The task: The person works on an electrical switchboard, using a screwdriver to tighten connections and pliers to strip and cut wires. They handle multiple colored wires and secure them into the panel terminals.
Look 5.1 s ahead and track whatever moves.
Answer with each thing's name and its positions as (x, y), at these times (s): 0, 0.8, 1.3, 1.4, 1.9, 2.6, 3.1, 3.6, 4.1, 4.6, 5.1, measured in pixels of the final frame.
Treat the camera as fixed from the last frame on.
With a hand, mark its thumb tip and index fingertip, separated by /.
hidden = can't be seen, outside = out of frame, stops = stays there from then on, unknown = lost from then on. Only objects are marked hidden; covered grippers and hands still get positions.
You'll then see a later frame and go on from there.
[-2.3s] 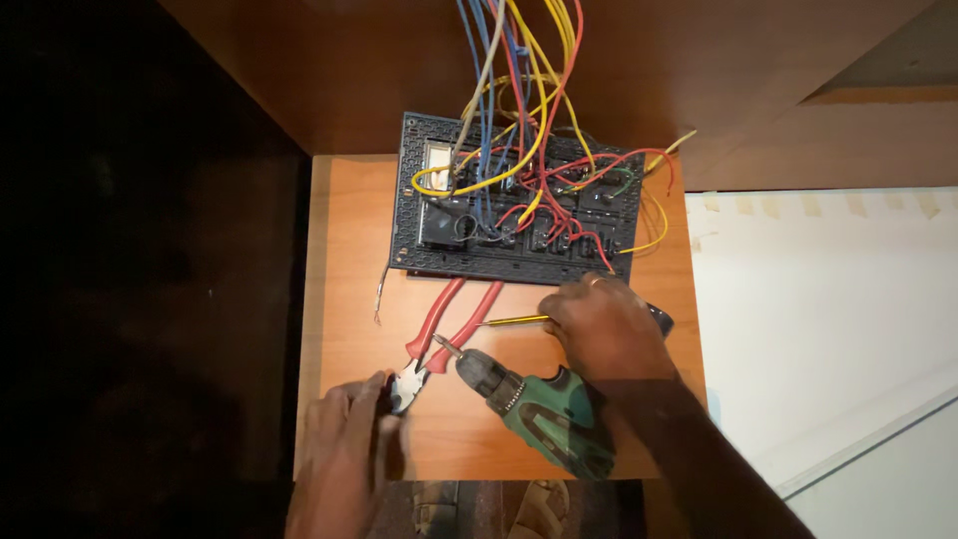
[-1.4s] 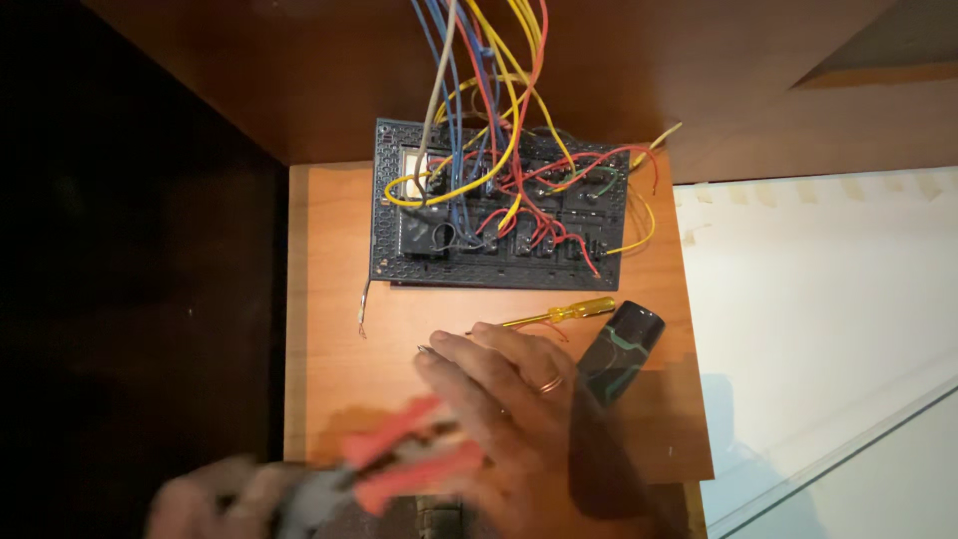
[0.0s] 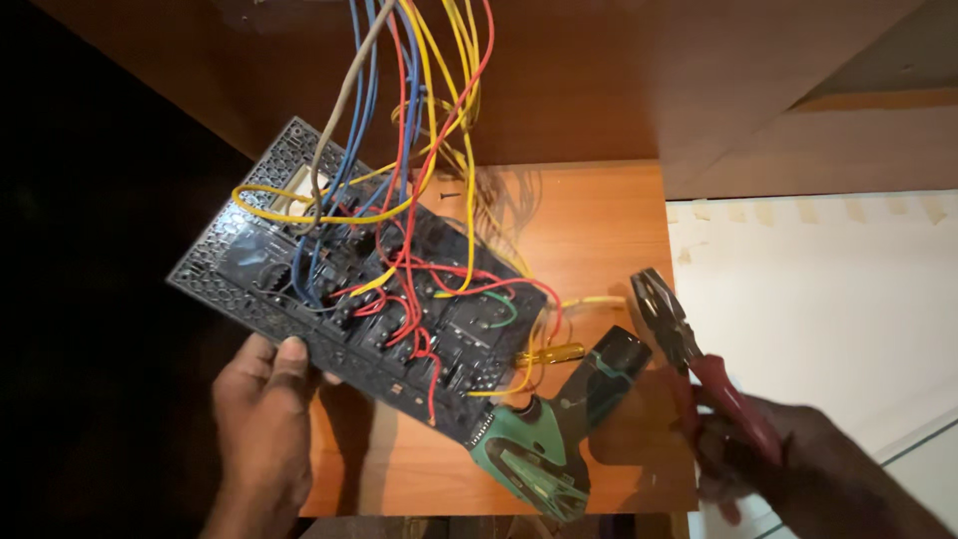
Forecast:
red-handled pliers: (692, 364) (609, 290) (693, 327) (707, 341) (730, 382) (717, 364) (746, 367) (726, 516) (629, 531) outside (590, 511)
black switchboard panel: (359, 284) (387, 301) (369, 286) (368, 283) (402, 302) (408, 281) (406, 262) (428, 278) (429, 268) stops
spliced yellow wires: (561, 305) (548, 308) (614, 311) (625, 317) (639, 349) (602, 315) (614, 274) stops
long red wire: (545, 290) (545, 290) (545, 290) (545, 290) (545, 290) (545, 290) (545, 290) (545, 290) (581, 256) (514, 288) (477, 336)
left hand: (299, 338)/(322, 322) (309, 330)/(338, 331) (306, 327)/(329, 321) (305, 323)/(329, 322) (320, 320)/(347, 312) (339, 318)/(361, 323) (352, 323)/(368, 335) (345, 343)/(331, 338) (570, 243)/(573, 237) (506, 266)/(511, 271) (438, 355)/(474, 322)
right hand: (715, 426)/(701, 426) (638, 317)/(655, 294) (774, 373)/(767, 362) (791, 395)/(772, 374) (797, 443)/(771, 413) (764, 404)/(767, 356) (759, 423)/(783, 370) (677, 507)/(698, 453) outside/(580, 489) outside/(571, 488) outside/(545, 477)

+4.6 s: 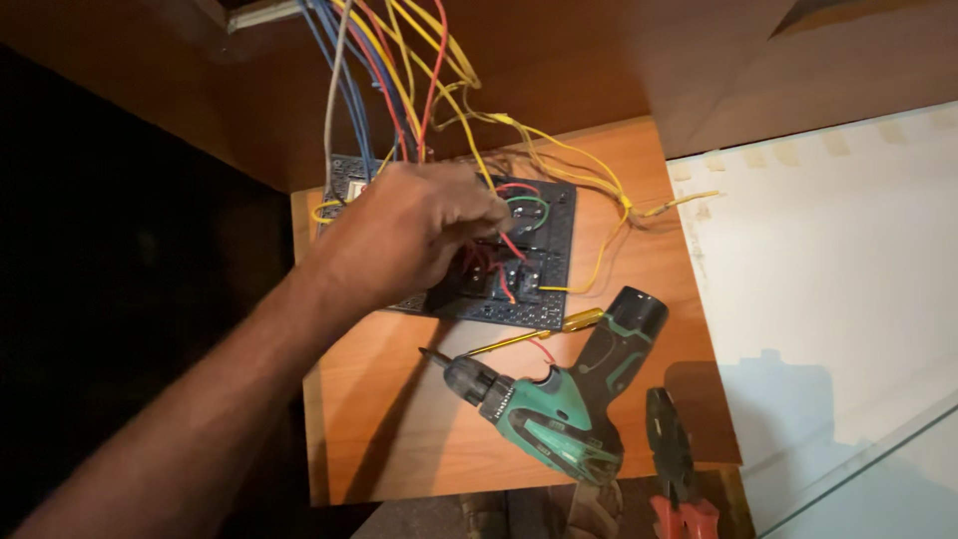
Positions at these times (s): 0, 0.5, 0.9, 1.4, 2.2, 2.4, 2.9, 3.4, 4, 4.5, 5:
red-handled pliers: (681, 497) (639, 466) (616, 436) (599, 405) (594, 403) (590, 405) (586, 408) (567, 401) (532, 393) (539, 394) (531, 382)
long red wire: (509, 243) (486, 297) (485, 300) (488, 303) (492, 304) (492, 307) (496, 304) (496, 250) (516, 254) stops
left hand: (496, 221)/(501, 225) (451, 320)/(478, 282) (447, 317)/(465, 287) (424, 295)/(465, 285) (426, 301)/(468, 286) (427, 303)/(472, 286) (433, 292)/(472, 280) (462, 256)/(464, 245) (474, 278)/(493, 267) (490, 275)/(503, 268) (496, 273)/(498, 269)
right hand: (621, 510)/(619, 446) (589, 501)/(590, 438) (610, 492)/(616, 431) (605, 504)/(604, 437) (601, 469)/(593, 426) (604, 487)/(588, 445) (595, 475)/(582, 453) (575, 489)/(567, 444) (545, 459)/(499, 438) (540, 469)/(515, 456) (539, 458)/(503, 415)

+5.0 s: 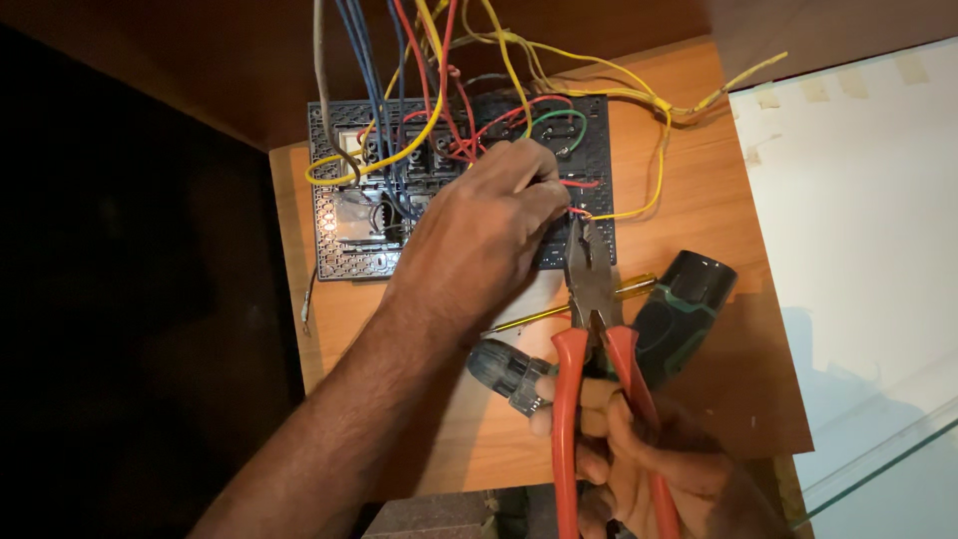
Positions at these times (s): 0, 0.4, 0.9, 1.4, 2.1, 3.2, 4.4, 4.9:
red-handled pliers: (594, 329) (609, 334) (637, 385) (668, 404) (629, 364) (696, 505) (676, 341) (676, 344)
long red wire: (576, 184) (577, 187) (574, 230) (568, 225) (570, 225) (546, 231) (523, 248) (521, 250)
short red wire: (576, 211) (575, 215) (570, 267) (563, 255) (560, 252) (547, 228) stops
left hand: (556, 207)/(556, 203) (561, 217)/(556, 209) (546, 257)/(544, 248) (532, 259)/(538, 247) (532, 254)/(544, 240) (517, 227)/(522, 215) (461, 252)/(505, 228) (459, 253)/(503, 233)
right hand: (614, 410)/(562, 366) (622, 422)/(589, 378) (657, 460)/(640, 423) (667, 465)/(659, 394) (653, 452)/(633, 414) (650, 520)/(611, 479) (723, 415)/(713, 402) (713, 415)/(702, 409)

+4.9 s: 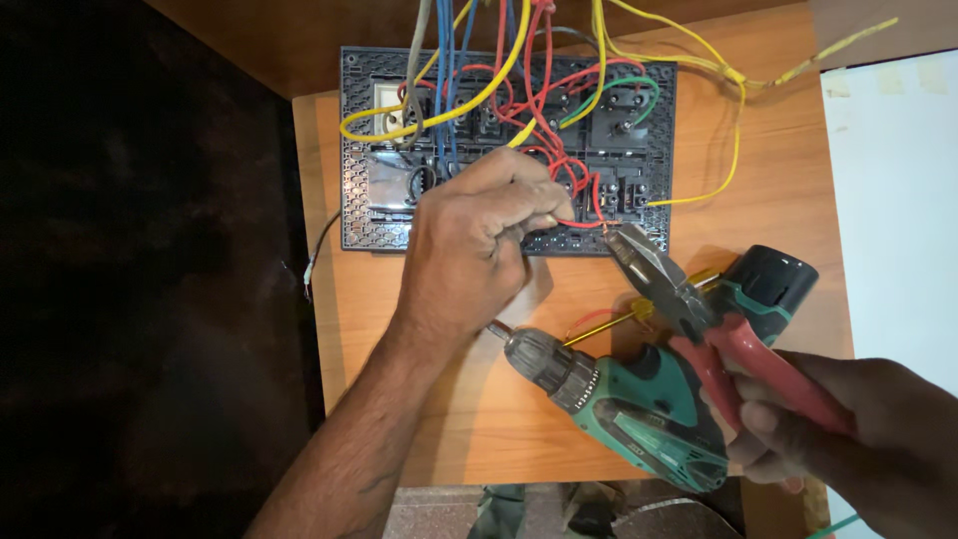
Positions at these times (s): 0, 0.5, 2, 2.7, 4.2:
red-handled pliers: (709, 329) (693, 321) (718, 347) (704, 362) (712, 357)
long red wire: (581, 225) (577, 225) (590, 239) (587, 249) (583, 252)
short red wire: (597, 202) (597, 202) (602, 229) (598, 239) (596, 241)
left hand: (504, 223)/(564, 204) (505, 219)/(563, 206) (607, 211)/(585, 233) (598, 227)/(589, 226) (595, 228)/(589, 227)
right hand: (747, 404)/(729, 396) (741, 390)/(728, 383) (751, 417)/(731, 379) (732, 432)/(710, 387) (757, 466)/(744, 381)

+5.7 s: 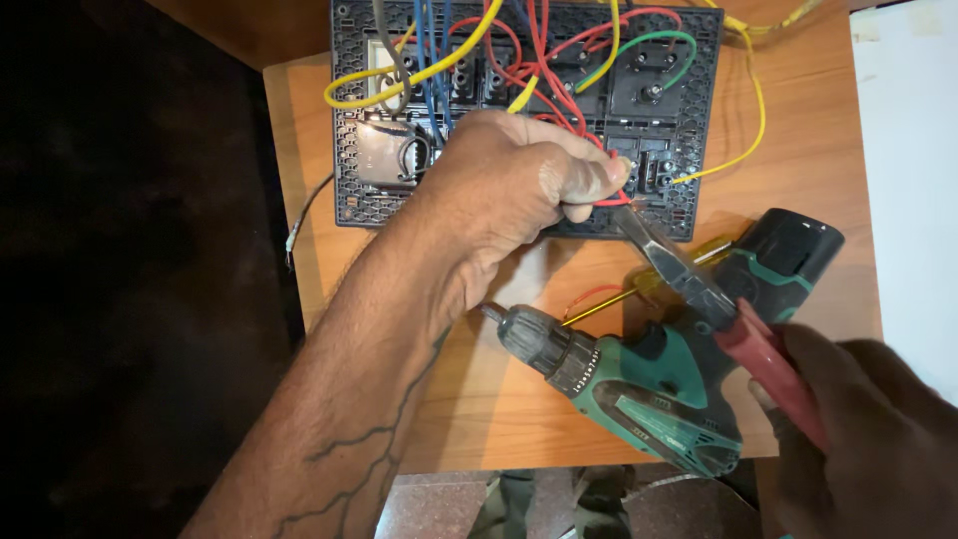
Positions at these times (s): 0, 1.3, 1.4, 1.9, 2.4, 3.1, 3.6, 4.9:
red-handled pliers: (733, 322) (754, 354) (755, 320) (765, 325) (720, 435) (700, 477) (694, 484) (708, 419)
long red wire: (609, 202) (625, 188) (630, 187) (618, 179) (639, 170) stops
short red wire: (620, 193) (637, 183) (644, 179) (633, 172) (659, 148) stops
left hand: (621, 178)/(614, 179) (622, 163)/(610, 178) (627, 161)/(597, 187) (614, 155)/(603, 175) (613, 125)/(606, 130) (619, 417)/(670, 346) (647, 416)/(661, 385) (558, 231)/(541, 201)
right hand: (767, 396)/(776, 332) (764, 404)/(780, 354) (771, 372)/(800, 315) (774, 383)/(791, 352) (683, 447)/(686, 411) (665, 492)/(655, 454) (655, 498)/(640, 458) (690, 471)/(663, 414)

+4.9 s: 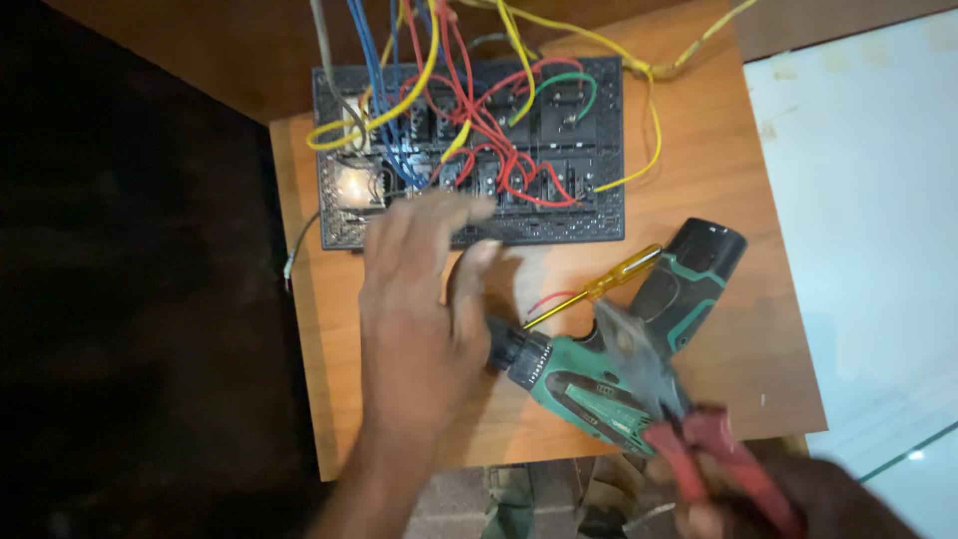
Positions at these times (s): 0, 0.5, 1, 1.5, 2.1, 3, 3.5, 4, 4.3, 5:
red-handled pliers: (680, 421) (714, 230) (711, 209) (720, 240) (717, 300) (787, 241) (745, 245) (745, 238) (807, 273) (748, 225)
long red wire: (545, 204) (571, 195) (585, 190) (590, 182) (610, 207) (597, 205) (592, 196) (591, 190) (590, 188) (595, 181)
short red wire: (558, 186) (583, 183) (589, 177) (596, 177) (614, 205) (600, 201) (592, 193) (592, 188) (591, 185) (596, 178)
left hand: (496, 251)/(480, 226) (550, 216)/(570, 166) (571, 202)/(578, 181) (564, 187)/(586, 161) (561, 219)/(599, 198) (548, 197)/(591, 183) (536, 189)/(579, 177) (551, 182)/(578, 175) (546, 185)/(578, 176) (569, 176)/(587, 163)
right hand: (664, 472)/(639, 420) (809, 320)/(799, 205) (810, 248)/(821, 155) (756, 277)/(819, 274) (728, 355)/(706, 337) (794, 277)/(872, 175) (796, 286)/(803, 234) (800, 281)/(790, 235) (795, 347)/(789, 332) (807, 266)/(812, 230)

